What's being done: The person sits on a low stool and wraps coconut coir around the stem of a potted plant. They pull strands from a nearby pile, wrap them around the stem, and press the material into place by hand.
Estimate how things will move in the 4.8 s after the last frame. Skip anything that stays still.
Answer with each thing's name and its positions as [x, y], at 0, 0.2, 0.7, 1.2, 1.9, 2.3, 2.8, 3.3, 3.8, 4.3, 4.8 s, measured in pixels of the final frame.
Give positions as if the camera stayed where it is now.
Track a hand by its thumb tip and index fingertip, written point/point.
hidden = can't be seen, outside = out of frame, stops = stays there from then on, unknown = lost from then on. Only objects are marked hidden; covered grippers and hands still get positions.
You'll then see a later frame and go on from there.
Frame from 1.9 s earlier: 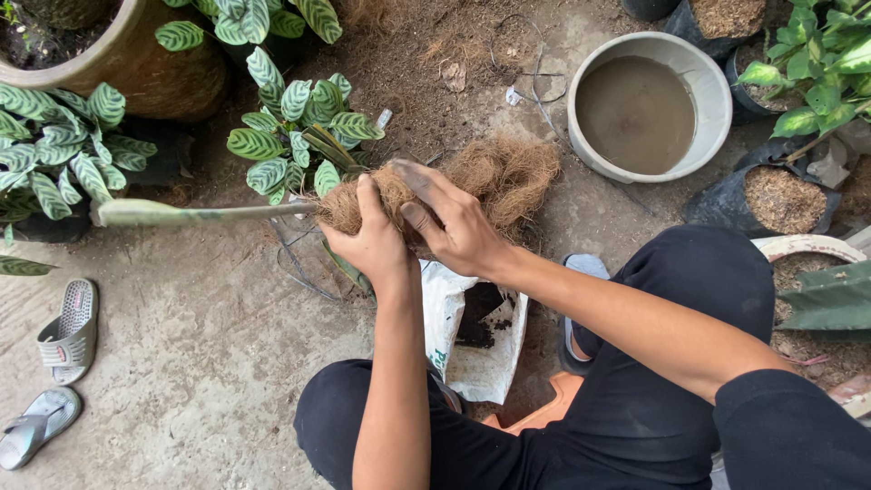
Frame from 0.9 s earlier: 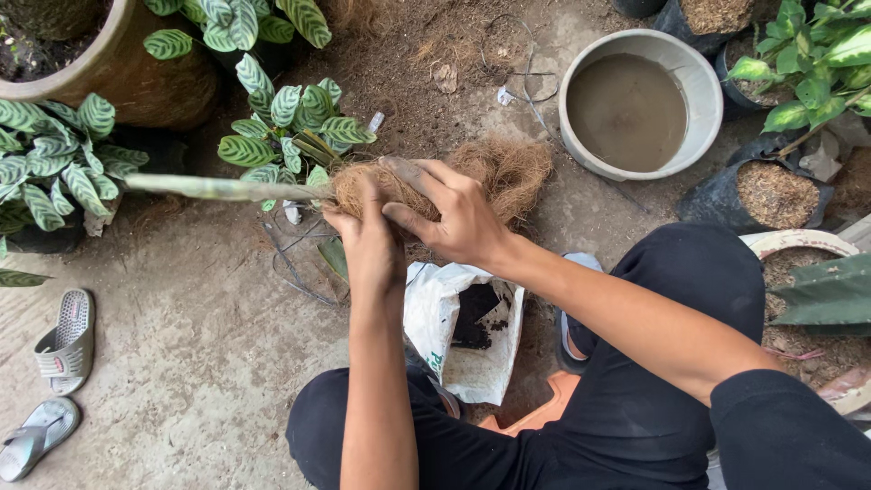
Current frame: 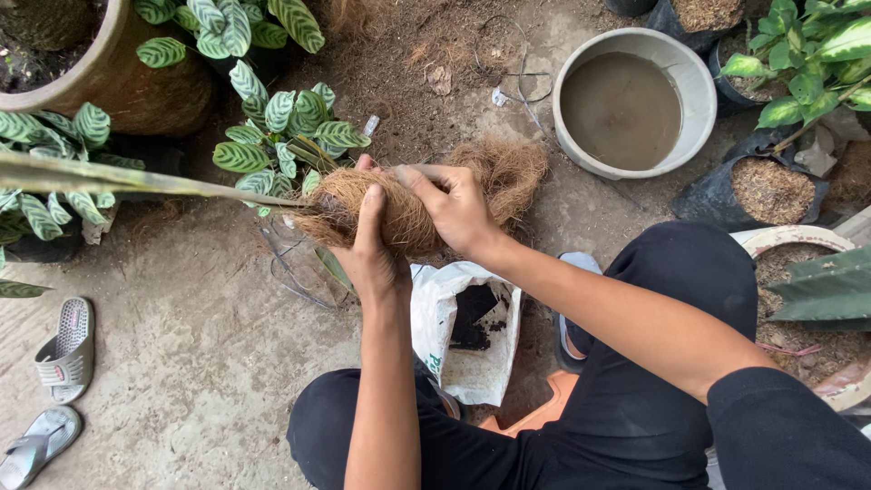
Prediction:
long-leaf plant with coir-wrapped root ball: [370, 210] [372, 211] [393, 221] [392, 221] [373, 210] [370, 212] [378, 259] [388, 240] [372, 227] [364, 221] [373, 207]
left hand: [373, 192]/[353, 168] [376, 191]/[355, 170] [394, 209]/[375, 180] [406, 208]/[367, 167] [384, 199]/[353, 170] [386, 196]/[354, 168] [267, 254]/[296, 144] [375, 215]/[378, 188] [370, 194]/[364, 187] [356, 188]/[353, 186] [355, 222]/[329, 171]
right hand: [405, 175]/[392, 174] [407, 173]/[400, 173] [421, 137]/[396, 163] [424, 155]/[409, 165] [402, 222]/[392, 164] [400, 278]/[367, 192] [435, 292]/[381, 266] [424, 268]/[381, 238] [403, 279]/[386, 246] [393, 277]/[392, 197] [406, 271]/[387, 201]

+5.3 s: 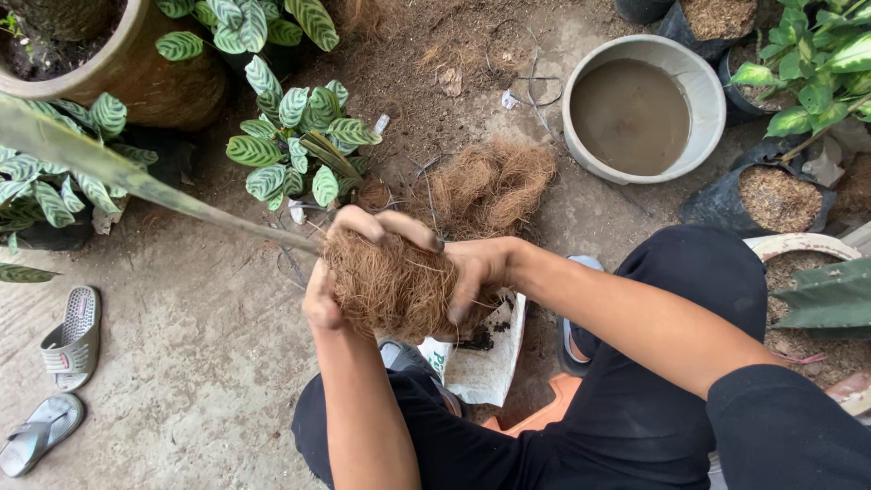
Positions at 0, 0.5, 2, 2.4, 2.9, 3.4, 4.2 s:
long-leaf plant with coir-wrapped root ball: [389, 280] [385, 237] [377, 220] [380, 207] [381, 243] [391, 216] [386, 240]
left hand: [326, 313]/[371, 215] [382, 218]/[377, 191] [346, 184]/[349, 183] [339, 183]/[332, 168] [311, 265]/[341, 174] [387, 228]/[365, 158] [306, 217]/[312, 173]
right hand: [459, 317]/[397, 292] [425, 282]/[400, 251] [406, 267]/[395, 198] [407, 255]/[402, 177] [437, 273]/[394, 253] [430, 257]/[388, 207] [442, 268]/[396, 230]

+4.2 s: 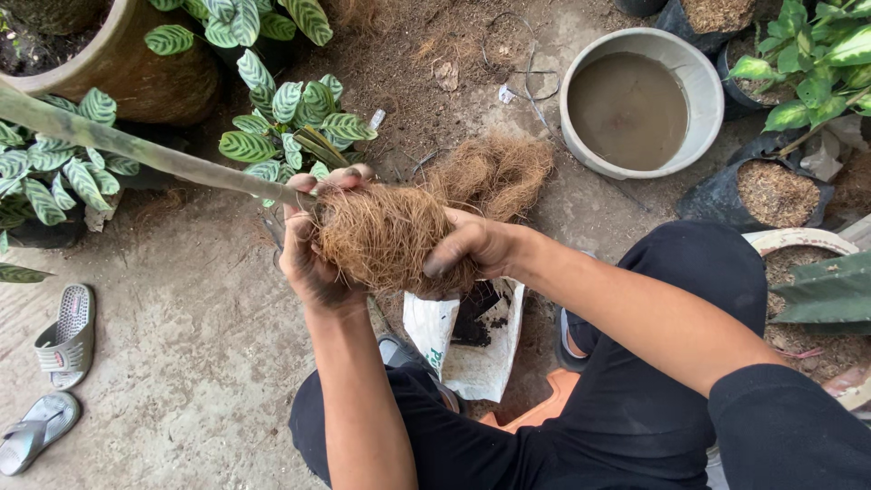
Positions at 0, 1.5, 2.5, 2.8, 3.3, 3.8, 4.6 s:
long-leaf plant with coir-wrapped root ball: [384, 237] [376, 215] [387, 222] [398, 237] [380, 215] [373, 206] [395, 231]
left hand: [302, 213]/[308, 169] [359, 179]/[342, 184] [364, 188]/[333, 177] [384, 207]/[349, 183] [374, 185]/[332, 158] [396, 182]/[336, 168] [401, 212]/[349, 170]
right hand: [440, 265]/[394, 226] [398, 258]/[402, 169] [427, 151]/[430, 127] [425, 154]/[397, 180] [412, 265]/[387, 231] [394, 261]/[384, 184] [440, 178]/[376, 229]

